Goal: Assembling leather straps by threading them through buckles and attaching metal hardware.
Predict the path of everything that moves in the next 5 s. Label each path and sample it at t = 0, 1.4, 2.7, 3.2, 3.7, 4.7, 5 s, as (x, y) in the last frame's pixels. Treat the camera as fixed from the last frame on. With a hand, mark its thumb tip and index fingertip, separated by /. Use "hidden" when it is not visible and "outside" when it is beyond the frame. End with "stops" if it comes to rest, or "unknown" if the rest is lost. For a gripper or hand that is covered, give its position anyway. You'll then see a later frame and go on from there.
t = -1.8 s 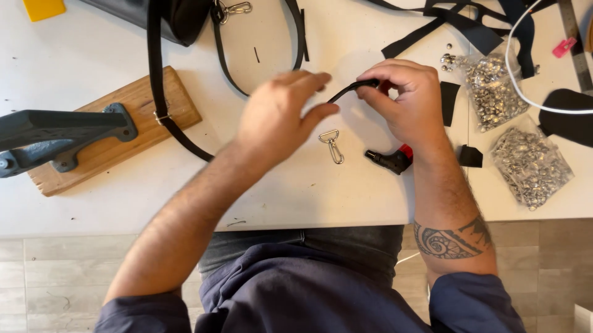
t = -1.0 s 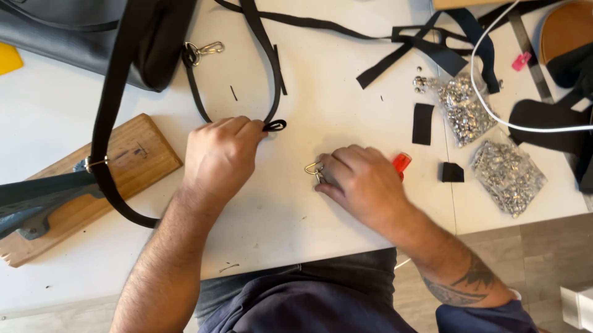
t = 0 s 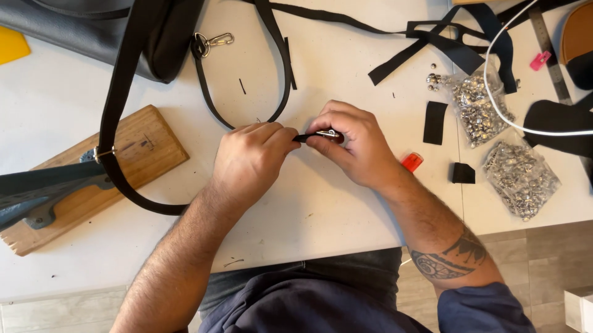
long black leather strap with slider buckle: (107, 154) (120, 155) (118, 157) (118, 157) (115, 155) (115, 154) (119, 151)
silver swivel snap hook: (327, 135) (337, 126) (330, 138) (324, 134) (344, 132) (339, 141) (386, 114)
short black leather strip: (306, 138) (306, 135) (312, 144) (315, 136) (320, 132) (325, 143) (363, 110)
left hand: (295, 137)/(290, 139) (303, 136)/(299, 118) (309, 145)/(310, 127) (311, 142)/(313, 126) (317, 160)/(322, 123) (312, 171)/(319, 127) (273, 141)/(266, 136)
right hand: (303, 140)/(305, 133) (324, 137)/(336, 119) (312, 145)/(313, 132) (312, 143)/(313, 121) (321, 133)/(322, 117) (315, 142)/(320, 136) (363, 109)/(367, 104)

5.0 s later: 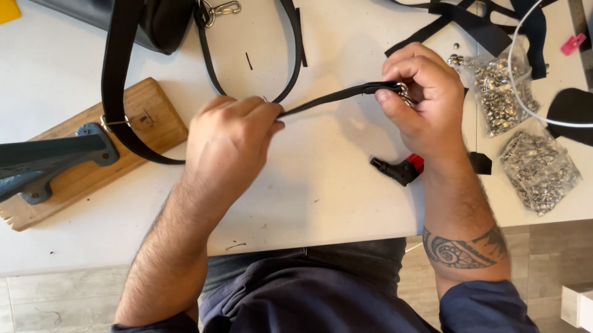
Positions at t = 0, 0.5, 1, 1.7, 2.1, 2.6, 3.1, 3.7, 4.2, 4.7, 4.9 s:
long black leather strap with slider buckle: (117, 125) (105, 122) (135, 120) (110, 110) (104, 105) (129, 121) (242, 135) (274, 145) (293, 145) stops
silver swivel snap hook: (405, 93) (399, 94) (459, 52) (398, 100) (392, 96) (412, 116) (362, 151) (351, 151) (348, 140) stops
short black leather strip: (380, 88) (376, 89) (435, 46) (367, 97) (369, 95) (387, 116) (334, 150) (327, 149) (323, 137) stops
left hand: (281, 120)/(274, 115) (248, 113)/(262, 118) (264, 96)/(250, 98) (258, 91)/(277, 77) (295, 106)/(288, 112) (125, 101)/(104, 54) (249, 121)/(259, 93) (274, 141)/(284, 113) (317, 166)/(313, 107) (311, 165)/(314, 112) (310, 166)/(312, 112)
right hand: (380, 87)/(385, 82) (367, 88)/(375, 82) (432, 44)/(448, 40) (361, 97)/(363, 94) (364, 95)/(365, 91) (382, 125)/(386, 118) (335, 162)/(333, 158) (323, 160)/(321, 155) (321, 144)/(319, 135) (323, 148)/(320, 140) (321, 148)/(320, 141)

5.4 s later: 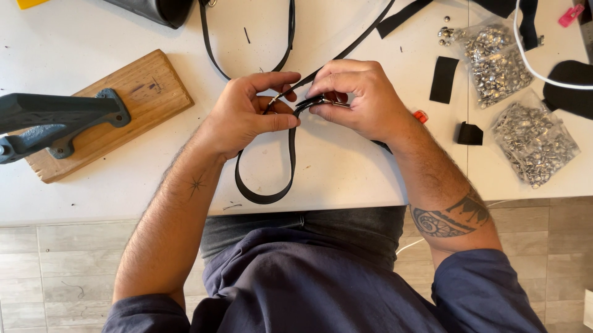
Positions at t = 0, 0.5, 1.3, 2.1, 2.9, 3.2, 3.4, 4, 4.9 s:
long black leather strap with slider buckle: (275, 99) (274, 99) (274, 102) (255, 87) (265, 104) (265, 104) (266, 101) (267, 100) (244, 92)
silver swivel snap hook: (335, 103) (333, 102) (334, 104) (340, 94) (356, 72) (367, 54) (372, 37) (425, 127) (310, 158)
short black leather strip: (310, 102) (310, 103) (309, 106) (323, 98) (292, 40) (287, 55) stops
left hand: (296, 124)/(300, 76) (295, 124)/(299, 80) (296, 126)/(300, 81) (274, 117)/(268, 70) (268, 32)/(260, 33) (344, 174)/(345, 162) (356, 232)/(351, 238) (325, 235)/(326, 236) (298, 163)/(302, 149)
right hand: (308, 108)/(307, 97) (307, 109)/(305, 98) (306, 108)/(304, 102) (320, 108)/(318, 92) (337, 91)/(333, 58) (347, 57)/(347, 45) (372, 42)/(357, 29) (418, 129)/(424, 115) (309, 167)/(317, 160)

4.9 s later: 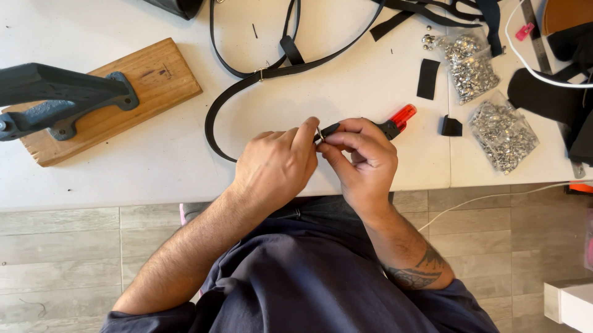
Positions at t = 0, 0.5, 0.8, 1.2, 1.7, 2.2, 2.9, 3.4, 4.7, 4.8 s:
long black leather strap with slider buckle: (257, 77) (259, 76) (260, 76) (262, 82) (263, 89) (263, 88) (272, 87) (283, 89) stops
silver swivel snap hook: (321, 136) (316, 156) (307, 167) (301, 160) (295, 180) (296, 164) (278, 167) (278, 168) (288, 173) (288, 172)
left hand: (307, 142)/(311, 130) (326, 158)/(322, 149) (319, 164)/(311, 151) (314, 174)/(306, 144) (270, 89)/(263, 90) (267, 78)/(273, 81) (271, 70)/(279, 78) (280, 79)/(283, 82) (280, 88)/(279, 87) (279, 86)/(278, 86)
right hand: (320, 144)/(327, 137) (324, 149)/(330, 143) (364, 129)/(366, 125) (400, 101)/(396, 93) (346, 100)/(344, 94) (291, 80)/(291, 93) (284, 88)/(294, 99) (284, 85)/(293, 97) (276, 90)/(292, 99) (283, 91)/(285, 92)

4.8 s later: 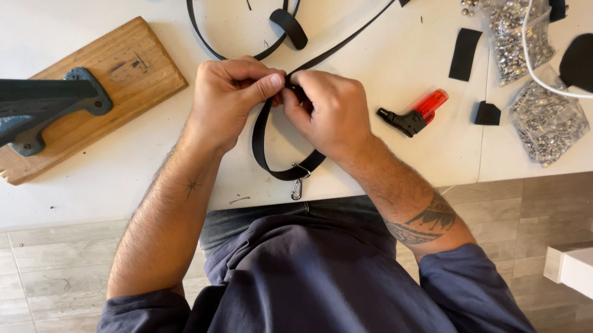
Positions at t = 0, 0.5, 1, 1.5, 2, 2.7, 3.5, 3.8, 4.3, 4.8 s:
long black leather strap with slider buckle: (284, 80) (284, 81) (289, 80) (281, 79) (287, 80) (291, 82) (289, 84) (292, 81) (292, 87) (293, 89)
silver swivel snap hook: (297, 185) (302, 177) (299, 182) (297, 182) (313, 180) (314, 183) (310, 179) (314, 180) (326, 180) (337, 174)
left hand: (284, 79)/(282, 79) (285, 80)/(286, 75) (294, 87)/(290, 73) (279, 71)/(285, 74) (289, 82)/(292, 74) (288, 81)/(293, 74) (283, 74)/(287, 93) (288, 73)/(292, 95) (289, 84)/(298, 91) (292, 92)/(301, 88)
right hand: (289, 87)/(291, 87) (295, 75)/(300, 66) (291, 73)/(298, 81) (296, 77)/(302, 90) (293, 72)/(296, 83) (297, 75)/(307, 89) (297, 81)/(307, 97) (302, 78)/(312, 93) (296, 78)/(307, 92) (302, 73)/(311, 87)

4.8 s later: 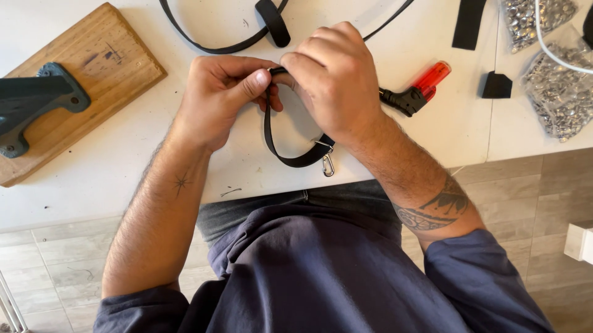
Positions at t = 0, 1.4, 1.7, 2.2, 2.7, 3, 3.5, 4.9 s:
long black leather strap with slider buckle: (273, 71) (263, 57) (269, 61) (272, 62) (268, 61) (277, 70) (273, 68) (263, 72)
left hand: (272, 74)/(285, 70) (256, 52)/(272, 64) (266, 59)/(277, 61) (269, 62)/(281, 65) (265, 63)/(277, 61) (281, 77)/(289, 68) (273, 71)/(289, 68) (259, 72)/(282, 48)
right hand: (281, 52)/(293, 68) (279, 60)/(287, 62) (281, 50)/(288, 67) (292, 48)/(292, 65) (290, 48)/(276, 33) (285, 51)/(281, 61) (277, 62)/(272, 54) (281, 92)/(286, 106)

